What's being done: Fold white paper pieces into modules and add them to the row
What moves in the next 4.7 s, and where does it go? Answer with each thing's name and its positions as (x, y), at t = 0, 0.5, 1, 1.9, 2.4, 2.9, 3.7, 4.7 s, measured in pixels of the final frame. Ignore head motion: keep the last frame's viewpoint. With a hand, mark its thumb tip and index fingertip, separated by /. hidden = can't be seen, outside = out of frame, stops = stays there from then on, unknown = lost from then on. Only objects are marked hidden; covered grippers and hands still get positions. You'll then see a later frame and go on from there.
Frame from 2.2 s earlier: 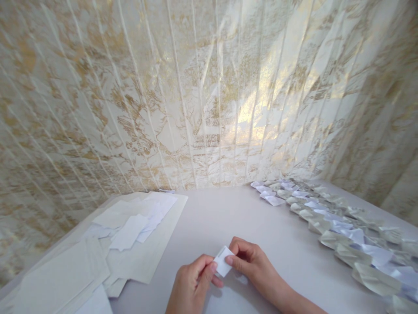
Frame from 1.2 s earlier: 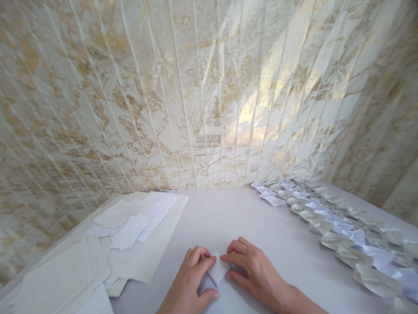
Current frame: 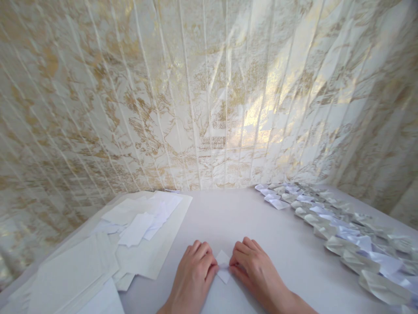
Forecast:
left hand: (213, 264)/(215, 271) (210, 256)/(216, 262) (210, 257)/(216, 258) (214, 262)/(223, 256) (207, 270)/(220, 257) (216, 262)/(218, 260) (209, 270)/(217, 271) (214, 259)/(215, 265)
right hand: (232, 265)/(233, 271) (229, 254)/(231, 261) (227, 255)/(230, 260) (238, 262)/(229, 252) (231, 266)/(226, 255) (226, 266)/(223, 259) (234, 266)/(227, 266) (233, 261)/(233, 264)

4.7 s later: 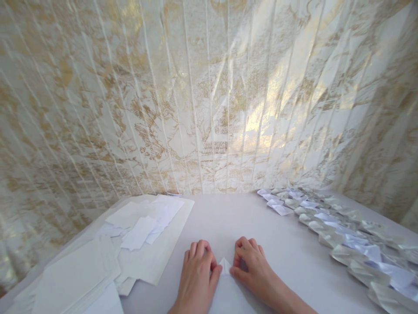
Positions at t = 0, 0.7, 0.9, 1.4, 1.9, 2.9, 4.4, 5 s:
small white folded paper module: (225, 267) (226, 266) (222, 267) (222, 263) (222, 261) (223, 257) (221, 257) (228, 266)
left hand: (215, 265)/(216, 271) (213, 269)/(224, 263) (214, 266)/(223, 267) (215, 268)/(220, 265) (211, 259)/(217, 266) (219, 257)/(219, 251) (226, 261)/(221, 250) (234, 270)/(229, 283)
right hand: (234, 268)/(235, 271) (239, 268)/(231, 263) (231, 271)/(222, 271) (232, 264)/(229, 270) (233, 265)/(229, 268) (230, 266)/(223, 257) (229, 258)/(219, 257) (228, 254)/(235, 268)

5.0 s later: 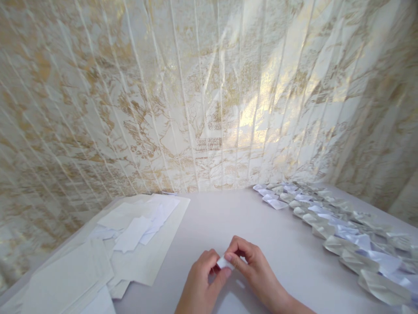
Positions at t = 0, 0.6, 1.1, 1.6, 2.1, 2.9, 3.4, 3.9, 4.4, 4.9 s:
small white folded paper module: (224, 263) (225, 265) (226, 255) (220, 252) (222, 260) (222, 256) (223, 263) (220, 264) stops
left hand: (229, 267)/(225, 279) (229, 270)/(226, 282) (219, 270)/(224, 259) (217, 259)/(217, 253) (220, 258)/(216, 267) (218, 253)/(210, 261) (221, 252)/(224, 263) (223, 256)/(221, 269) (224, 258)/(222, 275) (223, 256)/(221, 274)
right hand: (224, 251)/(230, 265) (223, 255)/(231, 266) (228, 245)/(222, 249) (225, 254)/(222, 255) (222, 255)/(227, 263) (221, 258)/(225, 255) (233, 268)/(219, 264) (221, 271)/(220, 277) (221, 271)/(225, 280) (222, 259)/(227, 270)

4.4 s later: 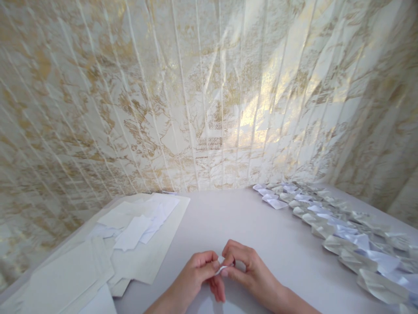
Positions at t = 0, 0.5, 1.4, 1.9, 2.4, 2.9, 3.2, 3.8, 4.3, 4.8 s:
left hand: (224, 257)/(221, 274) (223, 255)/(221, 273) (227, 263)/(221, 273) (216, 265)/(219, 249) (220, 259)/(219, 264) (222, 255)/(223, 263) (225, 257)/(225, 263) (226, 260)/(227, 263) (225, 266)/(226, 263) (220, 271)/(225, 257)
right hand: (221, 269)/(225, 278) (222, 257)/(227, 268) (225, 258)/(225, 261) (223, 257)/(225, 258) (229, 263)/(225, 261) (226, 262)/(225, 268) (229, 265)/(221, 269) (230, 266)/(222, 271) (231, 268)/(223, 272) (231, 261)/(227, 267)

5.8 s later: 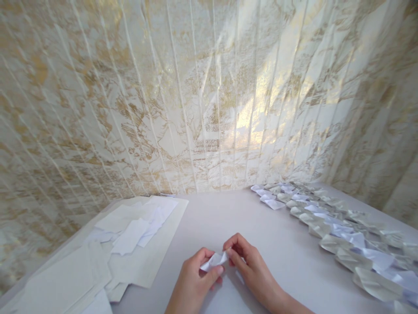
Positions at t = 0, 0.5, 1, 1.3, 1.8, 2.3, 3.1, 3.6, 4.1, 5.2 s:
small white folded paper module: (216, 260) (218, 260) (219, 252) (215, 253) (218, 262) (218, 265) (218, 267) (220, 264) (252, 238) (273, 208)
left hand: (223, 267)/(222, 263) (222, 261)/(224, 270) (213, 250)/(214, 259) (214, 254)/(214, 257) (204, 263)/(213, 258) (205, 264)/(212, 258) (205, 272)/(215, 257) (209, 270)/(216, 260) (217, 270)/(217, 258) (216, 274)/(218, 263)
right hand: (227, 249)/(228, 255) (222, 259)/(227, 266) (226, 249)/(225, 257) (225, 249)/(220, 256) (231, 261)/(218, 248) (231, 264)/(216, 249) (231, 265)/(216, 249) (231, 259)/(220, 246) (264, 231)/(255, 225) (269, 208)/(268, 203)

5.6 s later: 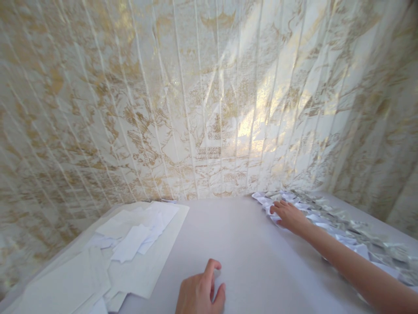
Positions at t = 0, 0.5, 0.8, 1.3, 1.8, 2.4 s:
small white folded paper module: (276, 218) (283, 220) stops
right hand: (281, 220)/(272, 216) (292, 215)/(276, 213) (274, 201)/(274, 198) (275, 205)/(274, 201) (288, 220)/(282, 219) (289, 218)/(279, 217)

